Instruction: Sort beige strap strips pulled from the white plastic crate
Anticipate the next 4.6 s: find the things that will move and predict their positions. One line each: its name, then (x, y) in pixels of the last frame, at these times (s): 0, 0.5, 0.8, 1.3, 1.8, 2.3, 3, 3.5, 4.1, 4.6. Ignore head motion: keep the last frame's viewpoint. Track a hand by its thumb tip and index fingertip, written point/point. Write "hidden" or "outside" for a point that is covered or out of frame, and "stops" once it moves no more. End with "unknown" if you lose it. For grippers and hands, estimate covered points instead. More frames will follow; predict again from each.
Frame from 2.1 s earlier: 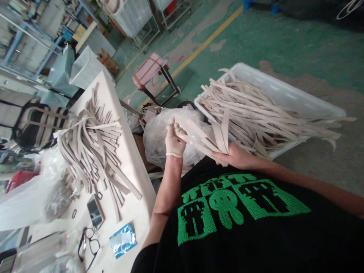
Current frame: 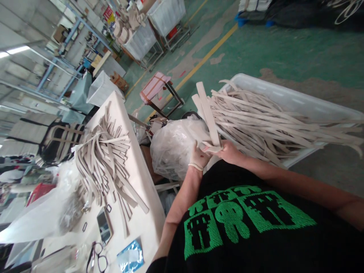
bunch of beige straps: (212, 129) (253, 142) (225, 128) (238, 111) (275, 91) (320, 8) (286, 88) (267, 132) (220, 136) (214, 138)
beige strap: (212, 158) (222, 174) (217, 176) (213, 165) (239, 147) (285, 79) hidden hidden hidden hidden
left hand: (197, 139)/(205, 138) (180, 133)/(185, 127) (210, 138)/(218, 136) (220, 142)/(227, 148) (237, 160)/(237, 158) (202, 155)/(202, 151) unknown
right hand: (204, 151)/(211, 154) (237, 152)/(245, 163) (210, 145)/(216, 147) (223, 128)/(221, 127) (252, 118)/(260, 122) (295, 58)/(293, 62) unknown

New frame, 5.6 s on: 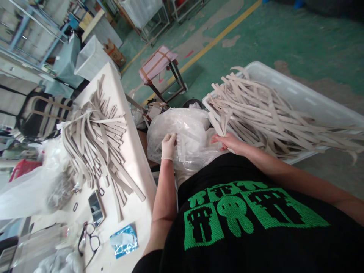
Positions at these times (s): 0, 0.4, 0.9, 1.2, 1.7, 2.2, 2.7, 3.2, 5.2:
bunch of beige straps: (221, 127) (211, 127) (215, 123) (214, 116) (207, 107) (198, 111) (225, 130) (232, 142) (230, 129)
clear plastic sleeve: hidden hidden hidden (200, 138) (208, 146) (206, 148) (183, 138) (187, 136) (187, 134)
left hand: (176, 133)/(176, 137) (180, 130)/(178, 135) (204, 144)/(205, 144) (201, 141)/(198, 137) (213, 153)/(212, 150) (216, 158)/(216, 157) (184, 134)/(186, 141) (184, 131)/(187, 135) (203, 140)/(207, 140)
right hand: (214, 139)/(212, 139) (200, 140)/(199, 144) (202, 134)/(208, 141) (204, 135)/(207, 138) (199, 128)/(201, 129) (195, 131)/(196, 132) (214, 142)/(214, 148) (226, 165)/(230, 171) (218, 151)/(229, 163)

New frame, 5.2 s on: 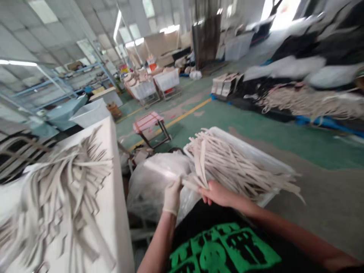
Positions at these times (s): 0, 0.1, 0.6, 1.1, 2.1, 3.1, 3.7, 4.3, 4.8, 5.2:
bunch of beige straps: (201, 171) (203, 167) (215, 172) (218, 174) (259, 188) (218, 154) (214, 177) (194, 163) (253, 176) (240, 167)
beige strap: (191, 185) (192, 179) (200, 187) (204, 188) (229, 203) (196, 157) (205, 191) (198, 187) (218, 195) (209, 214)
clear plastic sleeve: (169, 174) (177, 172) (181, 177) (191, 178) (199, 185) hidden hidden hidden hidden hidden
left hand: (182, 179)/(186, 180) (187, 179)/(190, 183) (190, 178)/(192, 177) (198, 181)/(199, 182) (210, 185)/(212, 188) unknown
right hand: (195, 190)/(206, 202) (194, 186)/(202, 197) (202, 190)/(209, 201) (206, 190)/(214, 204) (244, 209)/(252, 216) (204, 171)/(209, 182) (210, 197)/(218, 209) (200, 181)/(197, 182) (241, 199)/(248, 204) unknown

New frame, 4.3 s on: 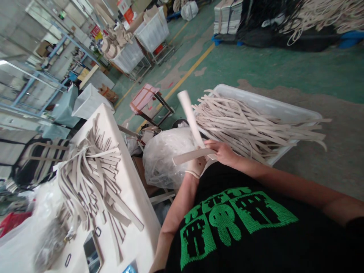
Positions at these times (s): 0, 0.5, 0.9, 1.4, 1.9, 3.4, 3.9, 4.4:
bunch of beige straps: (196, 135) (268, 139) (250, 130) (230, 120) (298, 88) hidden hidden (246, 146)
beige strap: (205, 158) (226, 163) (217, 181) (219, 173) (242, 140) hidden hidden hidden
left hand: (201, 148)/(204, 146) (174, 131)/(180, 127) (192, 136)/(197, 135) (218, 149)/(220, 143) (231, 161)/(229, 157) (180, 160)/(175, 155) (178, 159)/(175, 158) (186, 163)/(185, 161)
right hand: (206, 152)/(202, 154) (252, 165)/(260, 168) unknown

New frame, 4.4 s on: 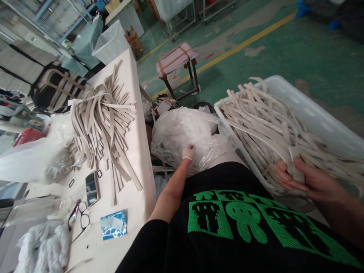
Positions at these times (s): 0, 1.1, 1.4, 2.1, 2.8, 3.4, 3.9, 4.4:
bunch of beige straps: (291, 161) (259, 157) (241, 151) (201, 140) (214, 127) (226, 132) (216, 137) (217, 136)
clear plastic sleeve: hidden hidden hidden (183, 140) (204, 145) (200, 145) (205, 142) hidden
left hand: (195, 148)/(194, 145) (194, 142)/(191, 140) (183, 131)/(188, 132) (170, 126)/(181, 120) (212, 149)/(212, 149) (200, 138)/(199, 144) (203, 135)/(207, 139) unknown
right hand: (285, 154)/(281, 173) (256, 158)/(252, 167) unknown

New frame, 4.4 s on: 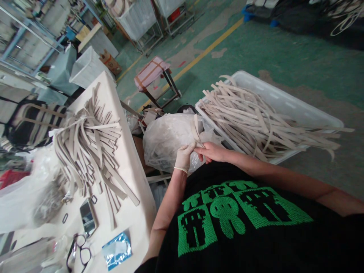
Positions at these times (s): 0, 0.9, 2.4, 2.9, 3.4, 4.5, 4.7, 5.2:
bunch of beige straps: (198, 135) (208, 132) (255, 134) (250, 125) (249, 123) (259, 116) (300, 125) (324, 145)
beige strap: (195, 145) (199, 144) (240, 139) (236, 134) (236, 138) (239, 138) (260, 143) (251, 159)
right hand: (190, 151)/(200, 158) (205, 147)/(211, 150) (246, 142)/(245, 148) (240, 137)/(239, 143) (237, 138)/(237, 145) (241, 130)/(238, 133) (267, 141)/(265, 147) (300, 150)/(298, 161)

